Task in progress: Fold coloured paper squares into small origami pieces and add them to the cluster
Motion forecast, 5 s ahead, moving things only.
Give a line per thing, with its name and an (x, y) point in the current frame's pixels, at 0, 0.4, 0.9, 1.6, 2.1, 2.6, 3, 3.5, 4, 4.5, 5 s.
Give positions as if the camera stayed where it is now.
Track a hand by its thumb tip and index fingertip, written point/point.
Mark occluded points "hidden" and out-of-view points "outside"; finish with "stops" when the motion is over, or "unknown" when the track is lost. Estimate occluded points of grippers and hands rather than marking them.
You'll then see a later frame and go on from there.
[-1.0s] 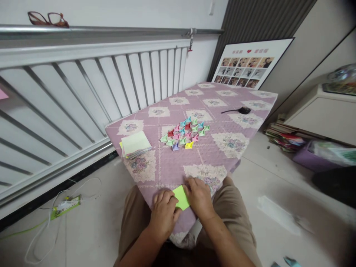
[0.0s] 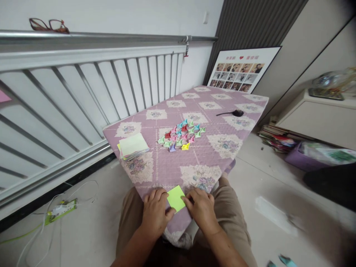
left hand: (171, 207)/(170, 197) (173, 206)/(169, 198) (169, 198)/(172, 191) (168, 198)/(172, 193) (171, 195)/(171, 197) (170, 196)/(169, 199) (168, 198)/(169, 200) (168, 203)/(172, 200) (168, 208)/(176, 201) (162, 205)/(168, 196) (174, 209)/(179, 204)
right hand: (186, 196)/(188, 199) (182, 195)/(181, 190) (183, 197)/(180, 189) (182, 198)/(186, 200) (182, 198)/(185, 201) (184, 200)/(185, 203) (184, 202)/(188, 208) (186, 207)/(183, 206) (186, 206)/(180, 203) (182, 210)/(176, 203) (184, 211)/(178, 205)

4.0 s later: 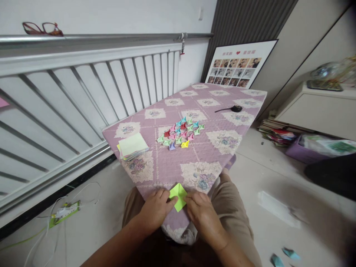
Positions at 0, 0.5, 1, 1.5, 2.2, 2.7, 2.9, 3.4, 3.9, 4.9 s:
left hand: (169, 205)/(177, 198) (164, 203)/(169, 194) (176, 206)/(180, 201) (176, 209)/(180, 202) (174, 209)/(178, 196) (174, 211)/(181, 204) (174, 218)/(180, 207) (174, 212)/(179, 204) (176, 198)/(174, 190) (169, 194)/(172, 195)
right hand: (187, 202)/(181, 200) (183, 207)/(177, 200) (185, 208)/(179, 202) (186, 194)/(183, 191) (185, 201)/(182, 201) (187, 208)/(179, 202) (187, 209)/(181, 202) (185, 198)/(186, 191) (184, 198)/(184, 191) (178, 192)/(179, 194)

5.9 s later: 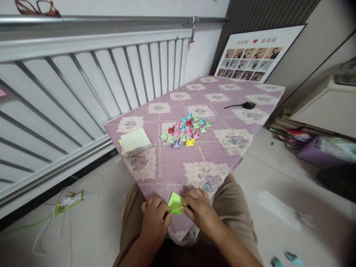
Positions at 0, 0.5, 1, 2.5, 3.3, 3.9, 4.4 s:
left hand: (166, 211)/(169, 214) (167, 206)/(167, 211) (167, 204)/(166, 209) (164, 207)/(174, 203) (168, 229)/(174, 213) (184, 234)/(179, 208) (169, 215)/(170, 212)
right hand: (183, 207)/(184, 207) (182, 202)/(185, 205) (181, 198)/(186, 202) (178, 213)/(174, 209) (187, 216)/(183, 206) (176, 195)/(179, 195) (174, 192)/(178, 194)

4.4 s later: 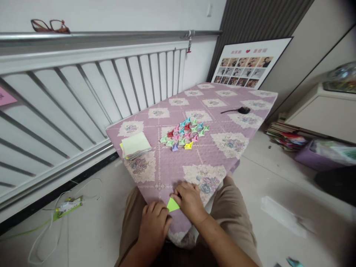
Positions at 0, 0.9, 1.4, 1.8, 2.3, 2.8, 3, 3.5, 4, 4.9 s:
lime green origami paper: (173, 205) (173, 202) (173, 197) (176, 184) (175, 184) (176, 185) (176, 189) (176, 197) (176, 204) (173, 202)
left hand: (168, 216)/(169, 213) (168, 207)/(171, 207) (168, 200)/(171, 203) (172, 191)/(169, 185) (170, 190)/(173, 186) (171, 186)/(172, 183) (169, 190)/(173, 185) (166, 201)/(173, 198) (171, 207)/(175, 201) (186, 239)/(179, 211)
right hand: (173, 194)/(177, 195) (178, 205)/(177, 208) (179, 197)/(177, 200) (182, 186)/(180, 189) (178, 184)/(180, 192) (177, 186)/(180, 193) (181, 189)/(180, 190) (185, 197)/(179, 197) (179, 203)/(176, 201) (175, 195)/(177, 196)

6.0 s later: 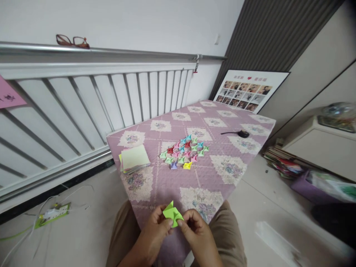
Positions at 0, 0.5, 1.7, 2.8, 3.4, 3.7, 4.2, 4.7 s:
lime green origami paper: (172, 214) (184, 218) (183, 218) (181, 230) (179, 226) stops
left hand: (173, 218)/(171, 207) (180, 214)/(178, 206) (188, 220)/(182, 223) (186, 221)/(182, 222) (185, 232)/(182, 226) (187, 230)/(184, 223) (187, 225)/(182, 224) (185, 227)/(181, 221)
right hand: (179, 218)/(184, 225) (194, 221)/(191, 220) (196, 224)/(190, 217) (195, 228)/(190, 231) (194, 228)/(189, 229) (194, 227)/(191, 231) (193, 227)/(185, 218) (192, 224)/(184, 219)

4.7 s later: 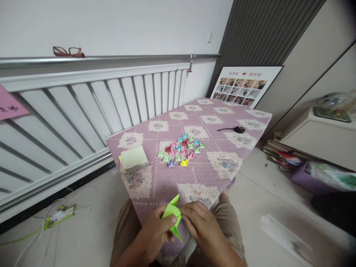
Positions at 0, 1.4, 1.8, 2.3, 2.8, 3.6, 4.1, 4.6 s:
lime green origami paper: (172, 217) (176, 219) (180, 222) (174, 217) (174, 215) (170, 216) (170, 212) (173, 217)
left hand: (178, 216)/(176, 213) (171, 207)/(171, 205) (176, 214)/(174, 216) (174, 208)/(170, 214) (176, 214)/(174, 214) (173, 216)/(170, 215) (169, 214)/(169, 213) (163, 220)/(171, 217)
right hand: (185, 214)/(176, 210) (182, 212)/(187, 220) (180, 212)/(182, 215) (182, 222)/(182, 221) (178, 213)/(181, 220) (173, 208)/(175, 213) (178, 215)/(177, 219) (184, 222)/(177, 218)

